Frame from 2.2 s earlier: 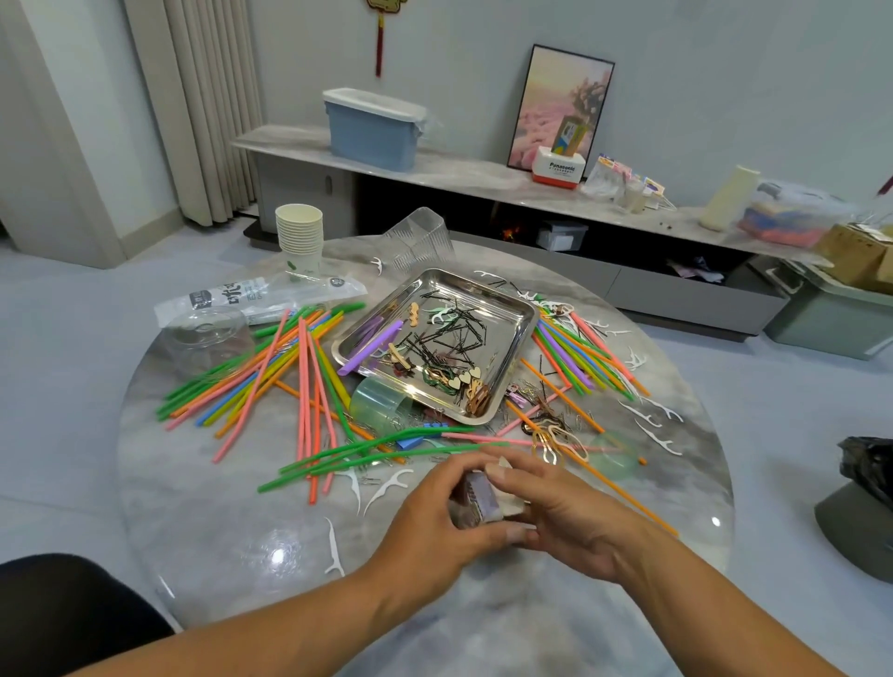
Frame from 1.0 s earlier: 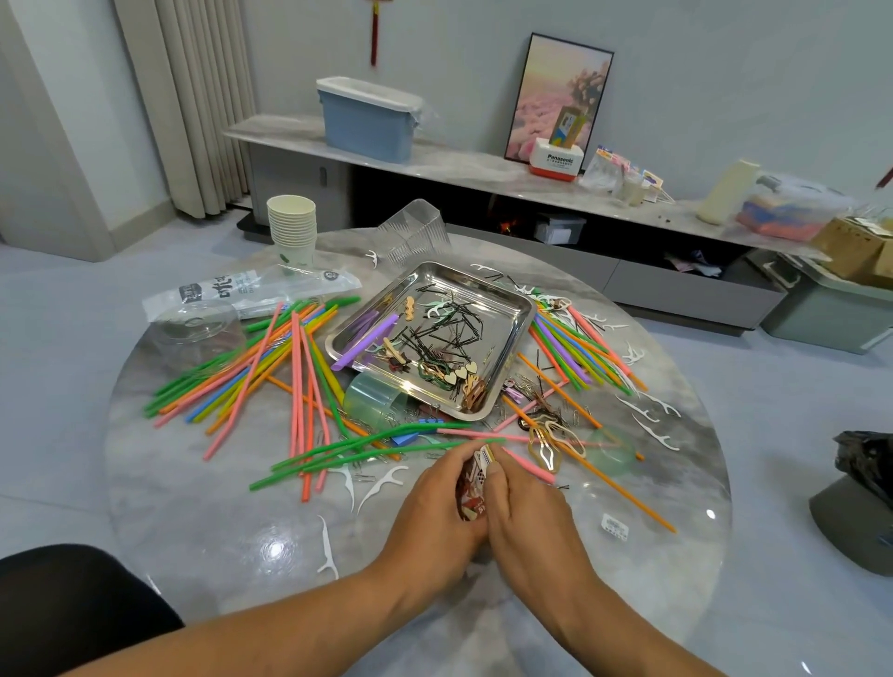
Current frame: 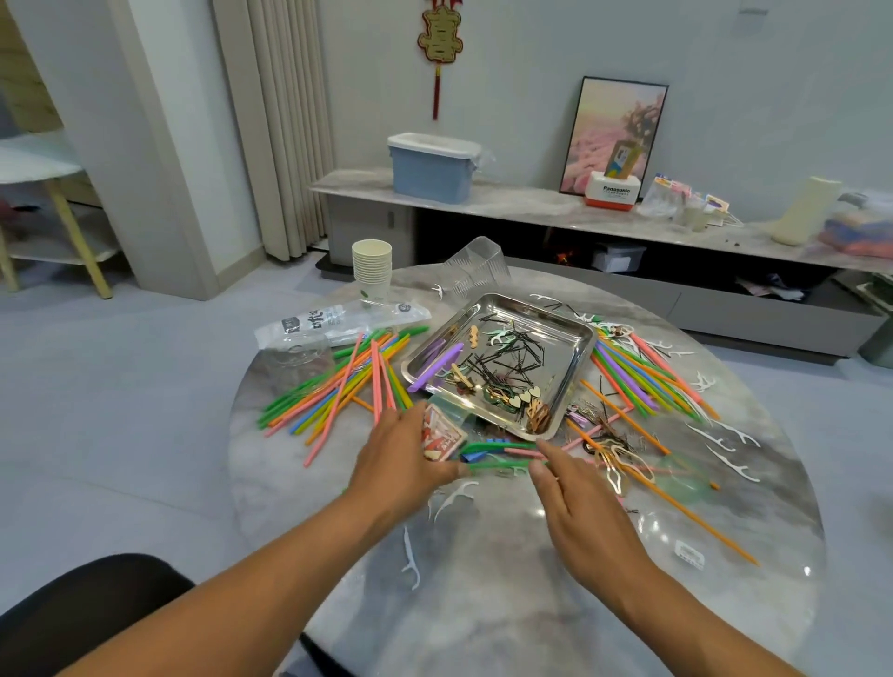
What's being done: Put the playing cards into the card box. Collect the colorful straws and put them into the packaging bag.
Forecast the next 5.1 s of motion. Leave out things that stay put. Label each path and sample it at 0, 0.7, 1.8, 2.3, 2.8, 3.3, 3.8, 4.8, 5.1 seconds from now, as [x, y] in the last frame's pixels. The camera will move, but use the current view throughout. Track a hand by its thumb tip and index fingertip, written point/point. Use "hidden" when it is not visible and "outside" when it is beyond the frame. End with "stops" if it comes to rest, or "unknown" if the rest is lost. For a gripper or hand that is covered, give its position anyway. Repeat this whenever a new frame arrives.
playing card box: [440, 434] [335, 468] [319, 479] stops
bundle of colorful straws: [342, 384] [342, 384] [342, 384] [361, 363] [352, 372] [350, 380] [384, 386] [403, 405] [418, 406]
left hand: [471, 464]/[435, 401] [358, 482]/[335, 431] [489, 454]/[505, 419] [373, 379]/[350, 363] [350, 410]/[322, 404] [352, 410]/[295, 400] [381, 399]/[371, 414] [418, 394]/[405, 399] [437, 410]/[441, 413]
right hand: [534, 464]/[531, 437] [508, 498]/[496, 461] [530, 449]/[515, 439] [521, 403]/[521, 411] [426, 439]/[425, 433] [400, 479]/[404, 446] [421, 444]/[432, 454] [463, 392]/[471, 420] [459, 392]/[469, 421]

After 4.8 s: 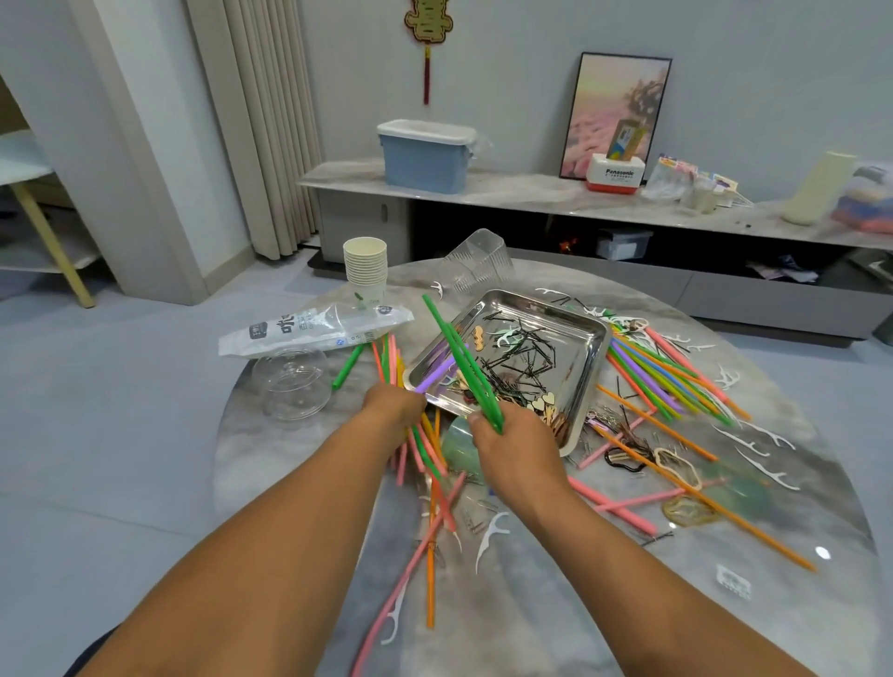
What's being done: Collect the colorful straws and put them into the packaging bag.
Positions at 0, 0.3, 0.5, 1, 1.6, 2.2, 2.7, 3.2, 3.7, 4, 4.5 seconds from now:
bundle of colorful straws: [407, 419] [423, 420] [440, 437] [524, 386] [685, 374] [678, 428] [651, 456] [620, 482] [634, 470] [640, 478] [649, 456]
orange straw: [431, 558] [431, 558] [431, 558] [431, 558] [431, 558] [431, 558] [431, 558] [431, 558] [431, 558] [431, 558] [443, 526]
pink straw: [407, 572] [407, 572] [407, 572] [407, 572] [407, 572] [407, 572] [407, 572] [407, 572] [407, 572] [407, 572] [406, 612]
left hand: [423, 406]/[409, 411] [445, 424]/[449, 426] [469, 433]/[480, 434] [525, 414]/[534, 387] [610, 440]/[600, 379] [511, 328]/[534, 304] [598, 528]/[614, 413] [644, 513]/[628, 461] [634, 497]/[628, 456] [481, 506]/[477, 464] [445, 486]/[437, 488]
right hand: [474, 409]/[485, 441] [470, 409]/[483, 441] [471, 405]/[485, 443] [474, 382]/[482, 395] [594, 390]/[593, 384] [600, 419]/[601, 421] [580, 431]/[604, 410] [557, 451]/[574, 425] [566, 438]/[573, 451] [577, 450]/[585, 467] [587, 423]/[585, 440]

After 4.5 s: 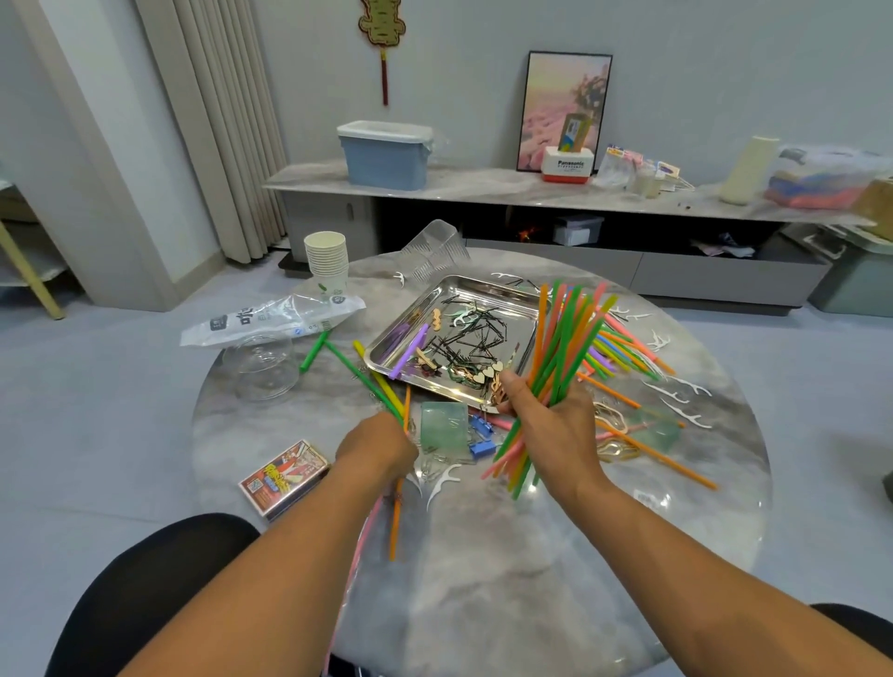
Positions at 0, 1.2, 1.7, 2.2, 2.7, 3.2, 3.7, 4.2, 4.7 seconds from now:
bundle of colorful straws: [550, 387] [518, 350] [508, 345] [505, 312] [501, 325] [540, 306] [547, 293] [534, 305] [532, 310]
green straw: [314, 350] [314, 350] [314, 350] [314, 350] [314, 350] [314, 350] [332, 349] [351, 348] [377, 349]
pair of yellow and green straws: [374, 381] [374, 381] [374, 381] [374, 364] [382, 330] [521, 265] hidden hidden hidden
orange straw: [399, 475] [495, 405] [490, 397] hidden hidden hidden hidden hidden hidden
pink straw: [363, 537] [477, 444] [488, 380] hidden hidden hidden hidden hidden hidden
left hand: [402, 443]/[394, 444] [446, 355]/[457, 364] [412, 297]/[413, 294] [390, 383]/[380, 384] [385, 351]/[392, 374] [510, 336]/[498, 350] [338, 339]/[343, 337] [350, 352]/[351, 350] [359, 379]/[352, 372]
right hand: [508, 370]/[512, 387] [482, 348]/[488, 343] [473, 340]/[479, 343] [476, 301]/[480, 300] [474, 313]/[476, 315] [499, 293]/[520, 298] [517, 280]/[541, 262] [505, 290]/[514, 287] [503, 292]/[510, 285]

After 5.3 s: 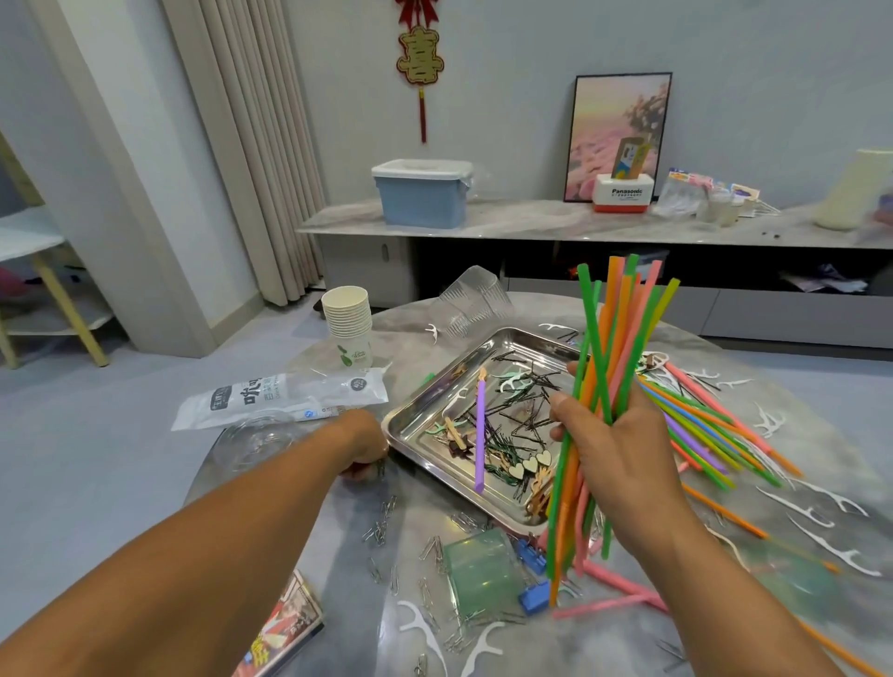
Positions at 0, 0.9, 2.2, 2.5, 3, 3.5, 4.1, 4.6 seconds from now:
bundle of colorful straws: [597, 412] [659, 429] [685, 448] [633, 458] [627, 514] [595, 529] [607, 488] [641, 410]
translucent green plastic container: [483, 574] [483, 574] [483, 574] [483, 574] [437, 463] [364, 480] [363, 505] [363, 505]
green straw: [398, 426] [553, 521] [535, 467] [583, 477] hidden hidden hidden hidden
left hand: [373, 448]/[372, 458] [545, 505]/[540, 513] [546, 482]/[563, 485] [572, 521]/[572, 488] [447, 516]/[437, 443] [383, 514]/[355, 458] [381, 424]/[355, 372] [263, 372]/[296, 332]
right hand: [557, 390]/[565, 383] [610, 400]/[631, 406] [619, 405]/[625, 416] [568, 442]/[577, 428] [571, 482]/[578, 465] [540, 522]/[548, 521] [555, 492]/[565, 489] [573, 417]/[581, 424]

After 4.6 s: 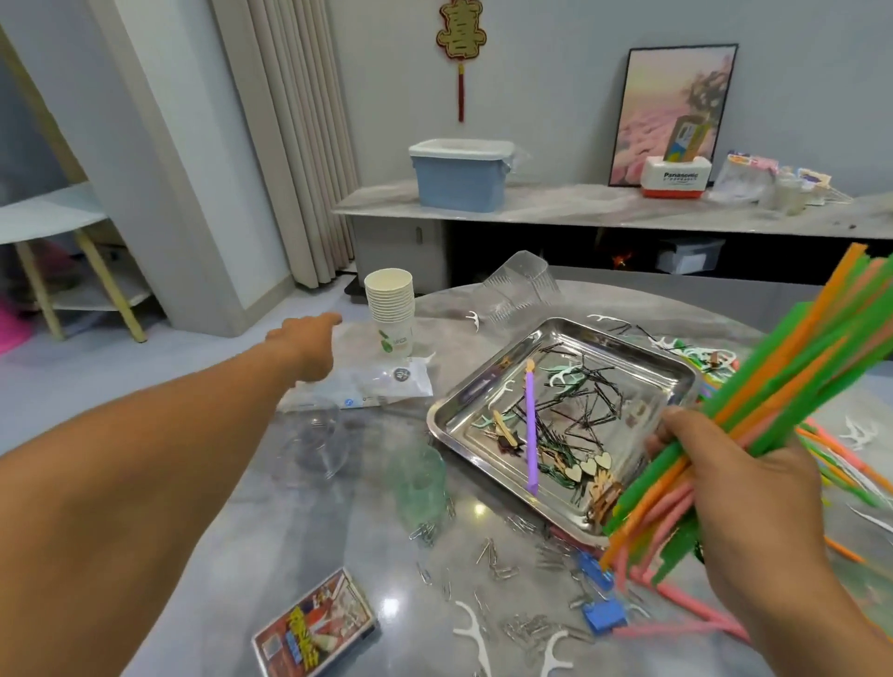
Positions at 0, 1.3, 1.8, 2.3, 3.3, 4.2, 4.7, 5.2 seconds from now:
bundle of colorful straws: [746, 419] [767, 458] [763, 509] [816, 481] [891, 478] outside [736, 465] [538, 458]
straw packaging bag: [349, 384] [423, 270] [489, 399] [468, 380] [409, 484] [343, 404] [382, 438] [386, 416]
left hand: [305, 356]/[338, 316] [449, 294]/[445, 303] [566, 371]/[564, 373] [590, 384]/[578, 376] [539, 417]/[548, 421] [542, 387]/[557, 364] [599, 411]/[578, 401] [596, 423]/[579, 416]
right hand: [660, 421]/[668, 430] [657, 446]/[671, 465] [660, 519]/[690, 534] [694, 455]/[705, 491] [794, 371]/[788, 380] [769, 377]/[770, 376] [657, 411]/[586, 399] [685, 399]/[640, 411]

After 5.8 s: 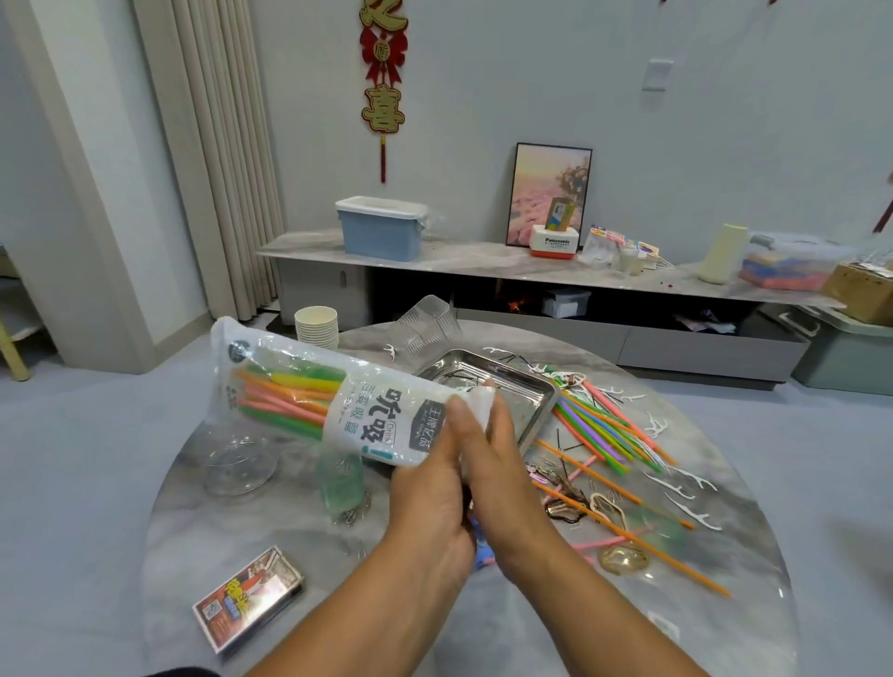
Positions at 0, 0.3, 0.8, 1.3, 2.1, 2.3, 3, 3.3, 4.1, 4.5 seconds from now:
bundle of colorful straws: [328, 405] [407, 409] [367, 539] [363, 592] [413, 604] stops
straw packaging bag: [352, 398] [438, 399] [440, 528] [444, 623] [454, 613] stops
metal tray with hairpins: [488, 395] [488, 395] [488, 395] [488, 395] [488, 395] [470, 404] [446, 391] [428, 389] stops
bunch of pink and orange straws: [600, 528] [600, 528] [570, 537] [549, 544] [559, 483] [552, 492] [559, 483] [552, 470] [591, 440] [587, 425]
left hand: [481, 390]/[480, 408] [524, 448]/[525, 481] [526, 554]/[555, 437] [497, 645]/[557, 574] [488, 509]/[498, 468] [467, 508]/[474, 491] [444, 491]/[440, 490] [437, 494]/[443, 486] [428, 488]/[436, 478] [438, 490]/[439, 487]
right hand: [449, 398]/[453, 385] [543, 389]/[537, 388] [566, 447]/[539, 470] [567, 551]/[547, 534] [548, 510]/[537, 500] [556, 483]/[541, 479] [558, 486]/[545, 475] [545, 477]/[524, 452] [568, 448]/[556, 436] [553, 442]/[556, 435]

